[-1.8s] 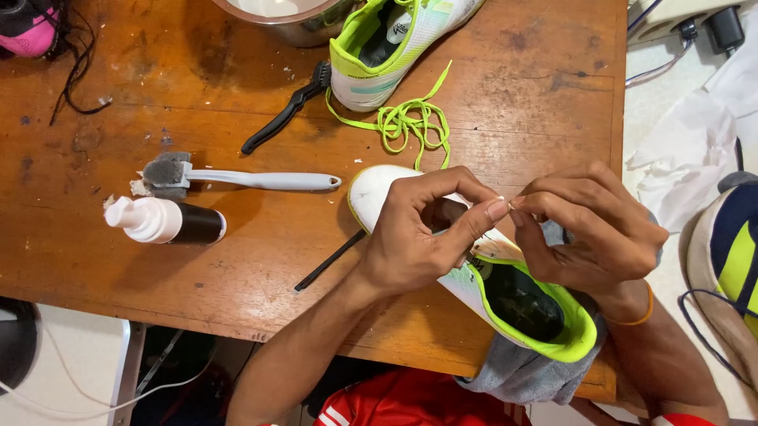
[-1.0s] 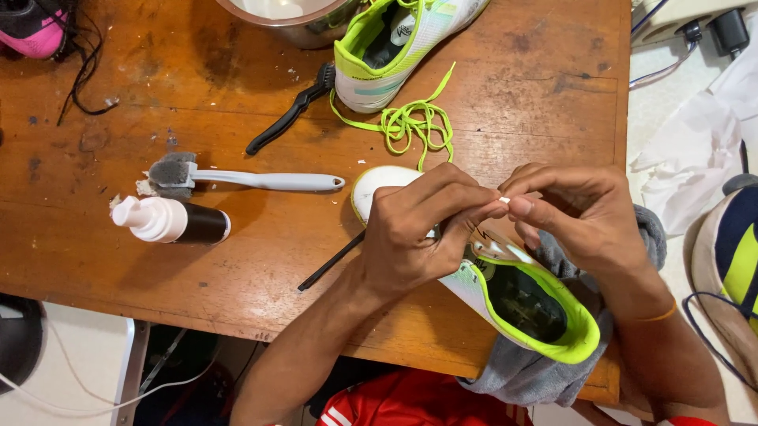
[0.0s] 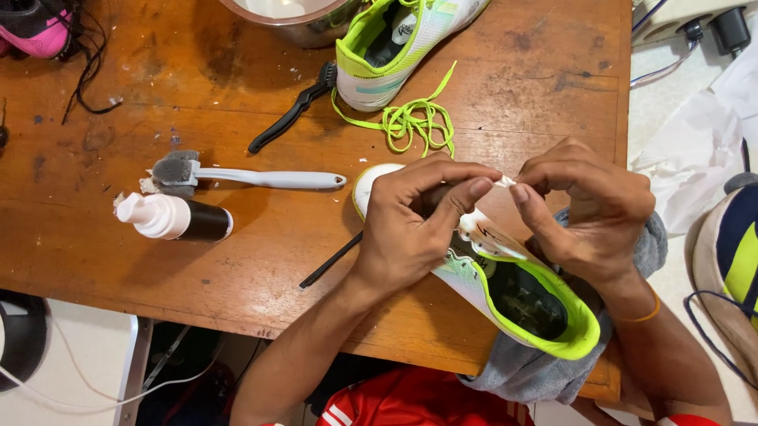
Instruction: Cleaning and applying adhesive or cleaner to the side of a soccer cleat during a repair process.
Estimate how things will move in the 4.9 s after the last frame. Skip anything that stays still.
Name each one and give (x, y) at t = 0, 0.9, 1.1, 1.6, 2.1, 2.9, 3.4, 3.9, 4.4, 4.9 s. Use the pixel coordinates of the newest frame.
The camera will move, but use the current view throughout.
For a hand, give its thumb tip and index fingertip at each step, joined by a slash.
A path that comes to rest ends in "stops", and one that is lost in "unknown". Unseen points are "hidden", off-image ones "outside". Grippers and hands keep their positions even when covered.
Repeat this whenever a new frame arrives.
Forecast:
thin white-handled wire pick: (490, 185) (452, 237) (460, 241) (482, 217) (488, 186) (480, 176) stops
small scrap of white tissue: (506, 181) (452, 252) (453, 255) (481, 223) (528, 161) (522, 154) (519, 152) (514, 150) (511, 149) (519, 148)
left hand: (487, 181)/(497, 178) (411, 174)/(489, 98) (420, 181)/(499, 100) (495, 201)/(511, 185) (487, 196)/(496, 177) (464, 183)/(479, 163) (464, 184)/(479, 163) (468, 181)/(479, 161) (468, 184)/(478, 164) (464, 185)/(480, 168)
right hand: (511, 178)/(521, 186) (468, 254)/(466, 250) (470, 257)/(461, 250) (498, 226)/(491, 218) (541, 172)/(527, 166) (541, 165)/(531, 163) (533, 162)/(528, 165) (528, 165)/(523, 165) (536, 163)/(523, 164) (534, 166)/(527, 165)

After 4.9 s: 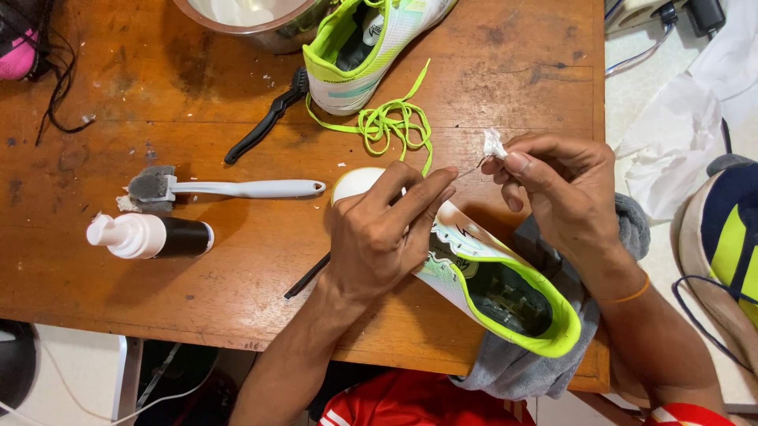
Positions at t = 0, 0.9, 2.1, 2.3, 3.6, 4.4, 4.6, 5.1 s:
unlaced white and lime soccer cleat: (464, 260) (464, 260) (464, 260) (464, 260) (447, 255) (434, 238) stops
thin white-handled wire pick: (457, 178) (451, 185) (445, 266) (440, 264) (401, 310) (377, 287) (338, 291) (338, 294)
small scrap of white tissue: (494, 144) (480, 159) (446, 176) stops
left hand: (439, 186)/(453, 169) (437, 196)/(449, 176) (449, 286)/(470, 265) (449, 277)/(458, 265) (435, 290)/(436, 283) (431, 267)/(439, 253) (423, 267)/(448, 253) (431, 268)/(444, 251)
right hand: (510, 162)/(504, 162) (491, 170)/(493, 165) (471, 264)/(470, 269) (462, 268)/(461, 276) (480, 293)/(481, 254) (464, 292)/(458, 252) stops

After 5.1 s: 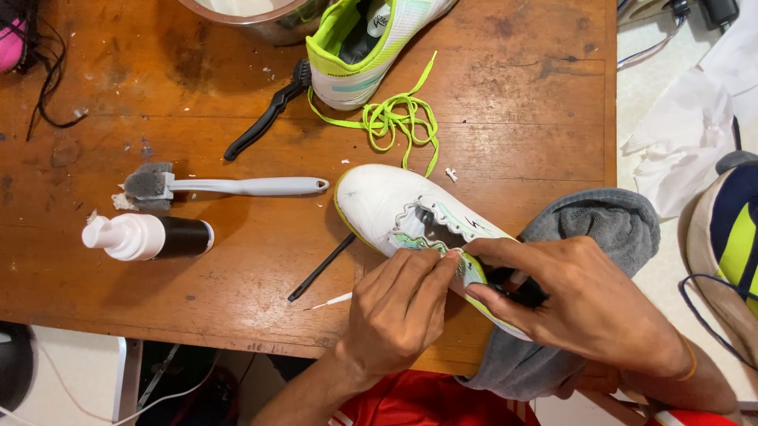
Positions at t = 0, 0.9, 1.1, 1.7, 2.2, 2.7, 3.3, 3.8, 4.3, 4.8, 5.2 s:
thin white-handled wire pick: (343, 298) (346, 307) (349, 327) (345, 327) (344, 314) (350, 333) (350, 325) (345, 315) (347, 322) (343, 319) (342, 333)
left hand: (440, 271)/(453, 253) (445, 268)/(443, 266) (440, 278)/(443, 276) (437, 270)/(437, 270) (439, 259)/(440, 262) (441, 271)/(440, 271) (440, 267)/(440, 267) (443, 260)/(441, 258) (445, 267)/(440, 264) (435, 260)/(436, 260) (436, 268)/(435, 271)
right hand: (472, 295)/(467, 254) (470, 299)/(456, 259) (466, 299)/(452, 261) (465, 293)/(452, 257) (459, 288)/(449, 254) (458, 287)/(447, 259) (457, 287)/(445, 250) (460, 287)/(446, 254) (462, 310)/(437, 253) (461, 291)/(435, 250) (463, 294)/(438, 253)

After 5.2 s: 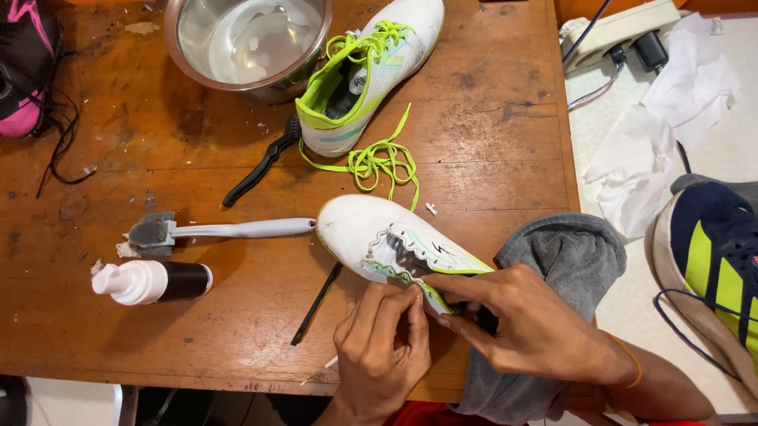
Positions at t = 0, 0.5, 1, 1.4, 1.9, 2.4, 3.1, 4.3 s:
thin white-handled wire pick: (333, 361) (329, 345) (378, 317) (335, 347) (338, 348) (344, 359) stops
left hand: (416, 295)/(416, 297) (413, 284)/(413, 281) (412, 296)/(407, 294) (425, 293)/(425, 288) (428, 295)/(426, 296) stops

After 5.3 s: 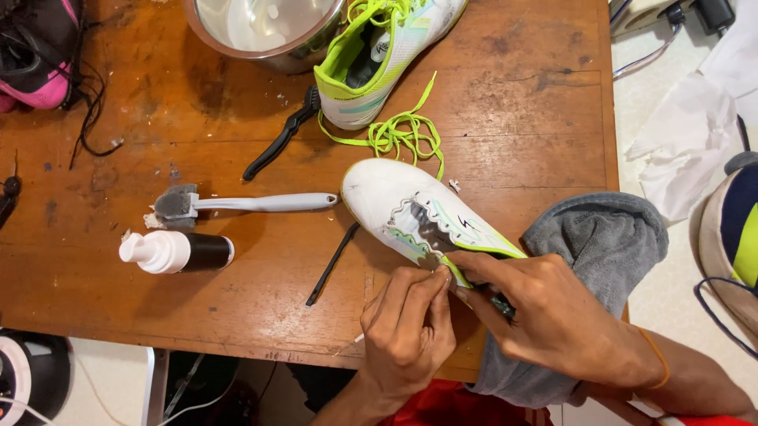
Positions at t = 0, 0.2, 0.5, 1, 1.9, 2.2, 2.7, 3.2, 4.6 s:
thin white-handled wire pick: (360, 338) (358, 327) (360, 329) (361, 338) (360, 332) (358, 329) (357, 333) (355, 322) (357, 332)

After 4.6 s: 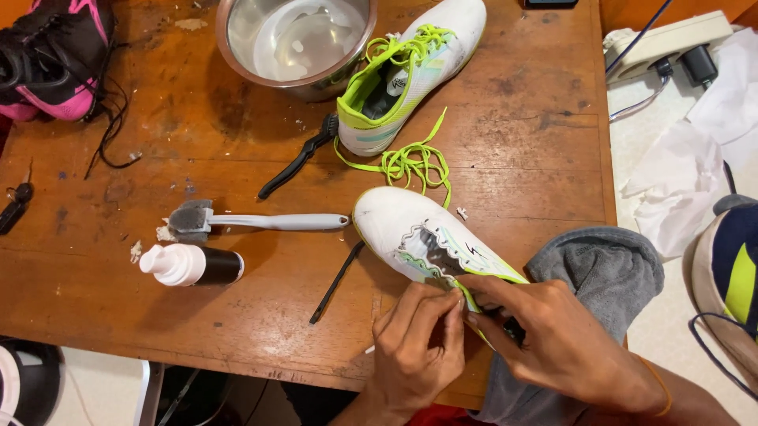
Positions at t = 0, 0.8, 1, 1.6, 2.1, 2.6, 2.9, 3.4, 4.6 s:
thin white-handled wire pick: (371, 349) (369, 356) (354, 348) (357, 334) (394, 318) (332, 334) (339, 334) (347, 338) (365, 299)
left hand: (460, 298)/(457, 298) (454, 300)/(454, 300) (438, 291)/(436, 289) (444, 281)/(445, 279) (429, 296)/(429, 291) (417, 285)/(417, 278) (424, 280)/(427, 278) (427, 282)/(431, 278) (389, 276)/(391, 270)
right hand: (474, 319)/(454, 287) (473, 319)/(458, 282) (472, 318)/(452, 276) (474, 319)/(449, 266) (482, 310)/(460, 272) (483, 314)/(461, 274) (477, 320)/(444, 272) (473, 321)/(442, 277) (479, 321)/(447, 274)

